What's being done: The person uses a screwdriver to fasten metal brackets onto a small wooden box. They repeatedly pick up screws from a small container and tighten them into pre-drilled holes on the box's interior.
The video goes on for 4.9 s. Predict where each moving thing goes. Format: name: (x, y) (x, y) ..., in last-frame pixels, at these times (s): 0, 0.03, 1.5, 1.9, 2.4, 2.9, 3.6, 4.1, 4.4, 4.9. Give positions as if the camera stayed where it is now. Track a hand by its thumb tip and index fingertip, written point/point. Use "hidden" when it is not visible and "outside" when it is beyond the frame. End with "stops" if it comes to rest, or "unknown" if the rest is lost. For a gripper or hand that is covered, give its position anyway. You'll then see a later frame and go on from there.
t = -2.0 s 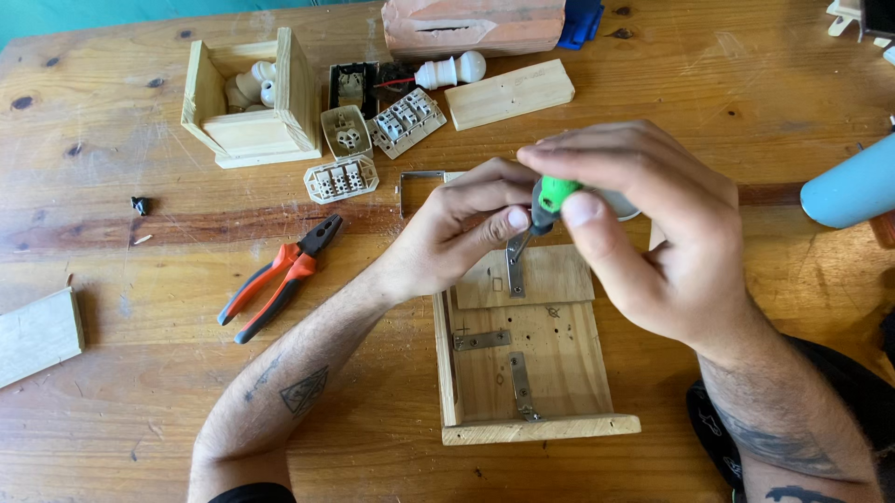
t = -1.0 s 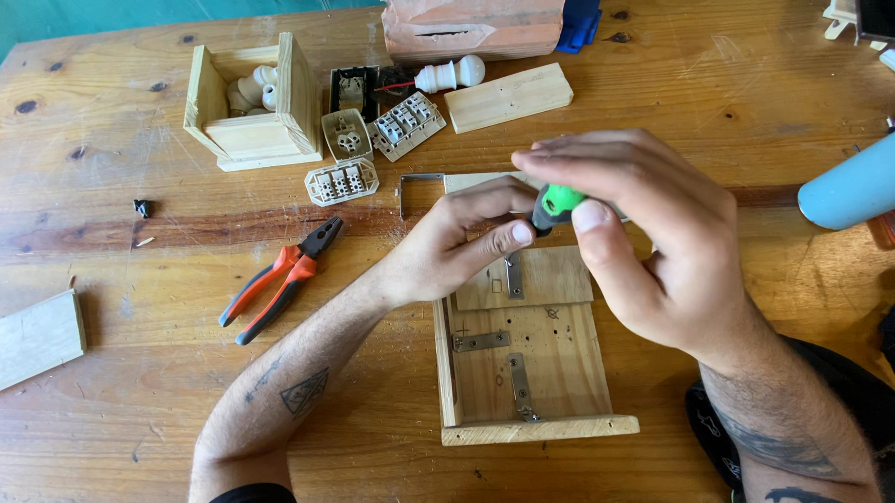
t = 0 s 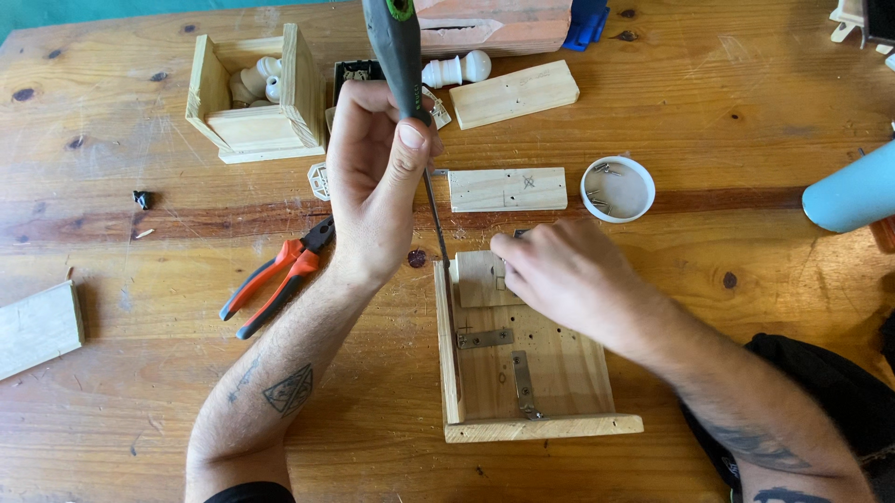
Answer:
green and grey screwdriver: (413, 112) (413, 112) (565, 217) (563, 220) (551, 230) (551, 230) (540, 225) (549, 240) stops
left hand: (414, 129)/(411, 121) (414, 129)/(411, 121) (551, 242)/(557, 233) (543, 242)/(545, 244) (534, 252)/(543, 249) (529, 261)/(528, 262) (531, 264)/(552, 238) (541, 285)/(541, 258) (540, 263)/(543, 254) (538, 265)/(552, 258)
right hand: (515, 268)/(516, 259) (523, 267)/(526, 264) (570, 199)/(568, 166) (557, 212)/(569, 174) (543, 229)/(556, 179) (529, 251)/(552, 191) (536, 228)/(535, 184) (548, 235)/(551, 202) (567, 239)/(568, 221) (566, 245)/(558, 220)

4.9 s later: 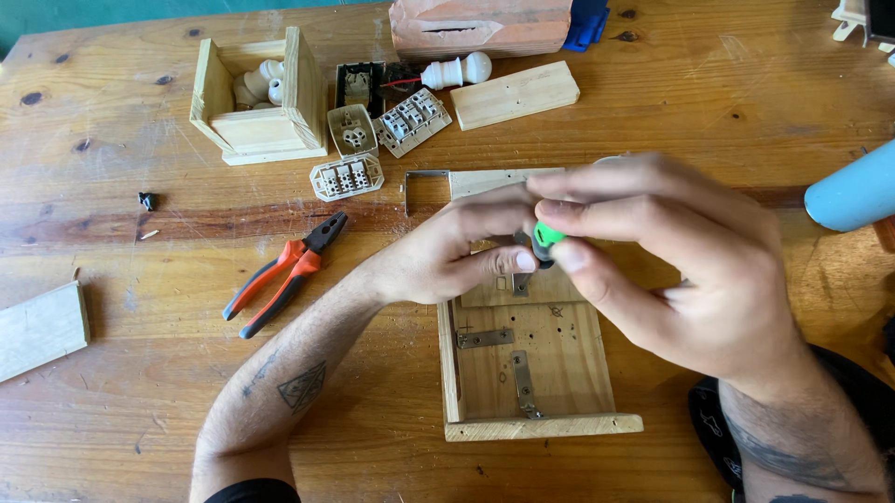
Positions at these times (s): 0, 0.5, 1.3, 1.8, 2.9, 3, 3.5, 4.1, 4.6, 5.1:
green and grey screwdriver: (545, 243) (535, 254) (545, 243) (542, 248) (535, 246) (534, 243) (543, 234) (542, 230) (550, 225) (535, 220)
left hand: (534, 265)/(548, 258) (544, 290)/(533, 252) (532, 267)/(544, 260) (540, 279)/(549, 265) (533, 283)/(530, 261) (531, 270)/(536, 258) (525, 257)/(540, 253) (533, 266)/(559, 221) (532, 257)/(553, 248) (532, 277)/(549, 253)
right hand: (559, 244)/(552, 219) (538, 263)/(531, 226) (542, 242)/(533, 203) (521, 268)/(529, 216) (527, 259)/(537, 220) (550, 240)/(535, 213) (566, 230)/(537, 196) (542, 228)/(529, 185) (567, 215)/(536, 160) (577, 229)/(569, 159)

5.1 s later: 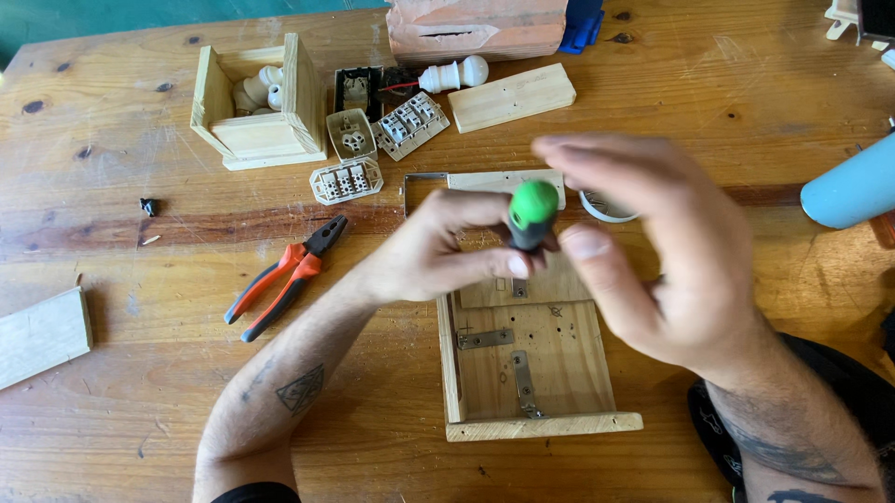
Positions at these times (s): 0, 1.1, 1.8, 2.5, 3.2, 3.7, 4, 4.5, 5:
green and grey screwdriver: (531, 219) (416, 94) (463, 163) (412, 171) (401, 169) (414, 136) (412, 123) (414, 117) (405, 106)
small wooden plank marked with an X: (496, 183) (496, 183) (496, 183) (496, 183) (496, 183) (495, 192) (512, 232) (509, 273) (504, 169)
small wooden plank marked with a square: (531, 288) (531, 288) (531, 288) (531, 288) (531, 288) (531, 288) (531, 288) (495, 300) (493, 197)
metal L-bracket: (519, 286) (519, 286) (475, 226) (411, 207) hidden hidden hidden hidden hidden
left hand: (530, 276)/(546, 252) (421, 135)/(448, 121) (483, 181)/(472, 181) (414, 182)/(424, 168) (391, 166)/(405, 157) (426, 143)/(425, 130) (422, 132)/(413, 133) (425, 126)/(417, 131) (417, 118)/(404, 138)
right hand: (572, 228)/(563, 159) (623, 194)/(625, 189) (512, 209)/(509, 196) (530, 171)/(520, 160) (526, 248)/(525, 224) (520, 218)/(517, 180) (552, 263)/(515, 193) (546, 300)/(510, 240) (528, 207)/(515, 138)

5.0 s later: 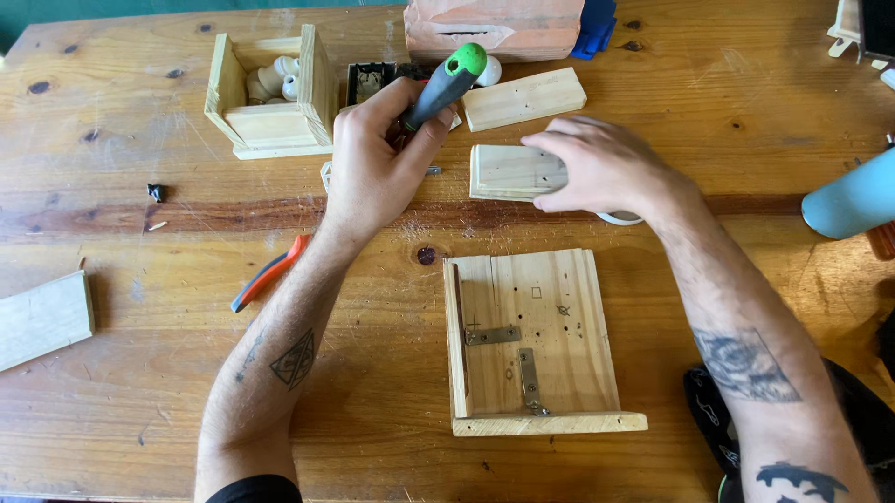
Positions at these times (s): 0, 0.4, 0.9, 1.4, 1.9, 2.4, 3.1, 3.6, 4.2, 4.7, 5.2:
green and grey screwdriver: (431, 101) (424, 95) (389, 78) (408, 82) (433, 102) (446, 110) (488, 130) (550, 211) (554, 206) (553, 213) (558, 198)
partly built wooden box with brackets: (536, 345) (536, 345) (532, 354) (547, 360) (533, 309) (538, 308) (524, 317) stops
small wooden plank marked with an X: (520, 168) (502, 163) (518, 152) stops
small wooden plank marked with a square: (515, 193) (491, 188) (520, 183) (520, 183) (520, 183) (520, 183) (520, 183) hidden hidden hidden hidden
left hand: (442, 113)/(427, 132) (437, 110)/(421, 128) (410, 87)/(410, 102) (426, 95)/(424, 110) (449, 116)/(437, 133) (458, 128)/(446, 141) (488, 165)/(507, 159) (555, 263)/(551, 227) (554, 246)/(541, 227) (556, 252)/(544, 229) (561, 244)/(546, 224)
right hand: (538, 208)/(528, 139) (514, 197)/(498, 128) (490, 339)/(455, 320) (535, 300)/(550, 268) (552, 262)/(551, 234) (536, 250)/(525, 219) (525, 259)/(520, 235) (590, 212)/(573, 179) (553, 212)/(550, 167) (559, 215)/(553, 179) (539, 192)/(561, 157)

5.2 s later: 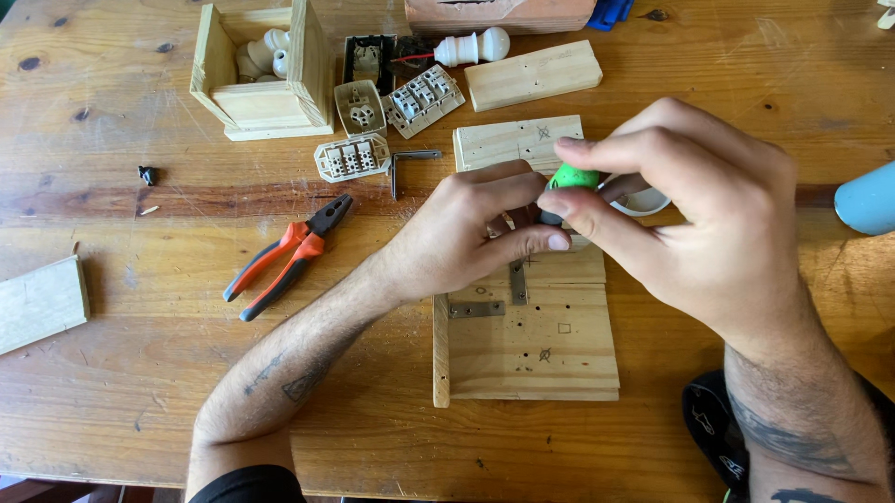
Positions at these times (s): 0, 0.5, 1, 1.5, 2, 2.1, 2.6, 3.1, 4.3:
green and grey screwdriver: (562, 196) (562, 203) (564, 215) (556, 212) (553, 221) (563, 207) (565, 208) (561, 213) (538, 194)
left hand: (564, 246)/(549, 222) (553, 248)/(539, 226) (560, 252)/(551, 228) (554, 249)/(535, 219) (558, 266)/(553, 235) (549, 244)/(547, 235) (554, 241)/(553, 226) (562, 253)/(536, 229) (554, 253)/(548, 219)
right hand: (540, 190)/(565, 150) (556, 204)/(551, 156) (577, 209)/(577, 193) (557, 224)/(566, 195) (551, 220)/(563, 199) (573, 193)/(569, 169) (579, 185)/(574, 186) (554, 218)/(556, 197) (579, 199)/(567, 139)

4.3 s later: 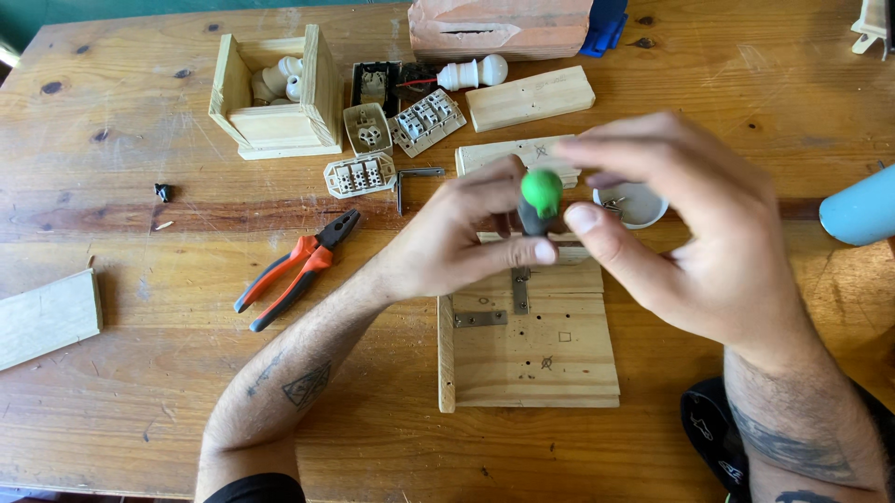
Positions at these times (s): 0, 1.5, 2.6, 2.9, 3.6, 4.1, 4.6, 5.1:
green and grey screwdriver: (537, 205) (345, 101) (386, 112) (457, 148) (571, 227) (557, 226) (553, 235) (557, 249)
left hand: (553, 259)/(546, 228) (337, 86)/(370, 95) (401, 131)/(436, 129) (488, 187)/(501, 180) (574, 275)/(550, 256) (571, 279)/(562, 244) (561, 288)/(565, 256) (561, 302)/(564, 283)
right hand: (574, 207)/(561, 154) (521, 292)/(509, 301) (636, 169)/(629, 160) (618, 187)/(612, 188) (593, 207)/(590, 171) (569, 216)/(554, 192) (549, 234)/(556, 205) (552, 244)/(560, 222)

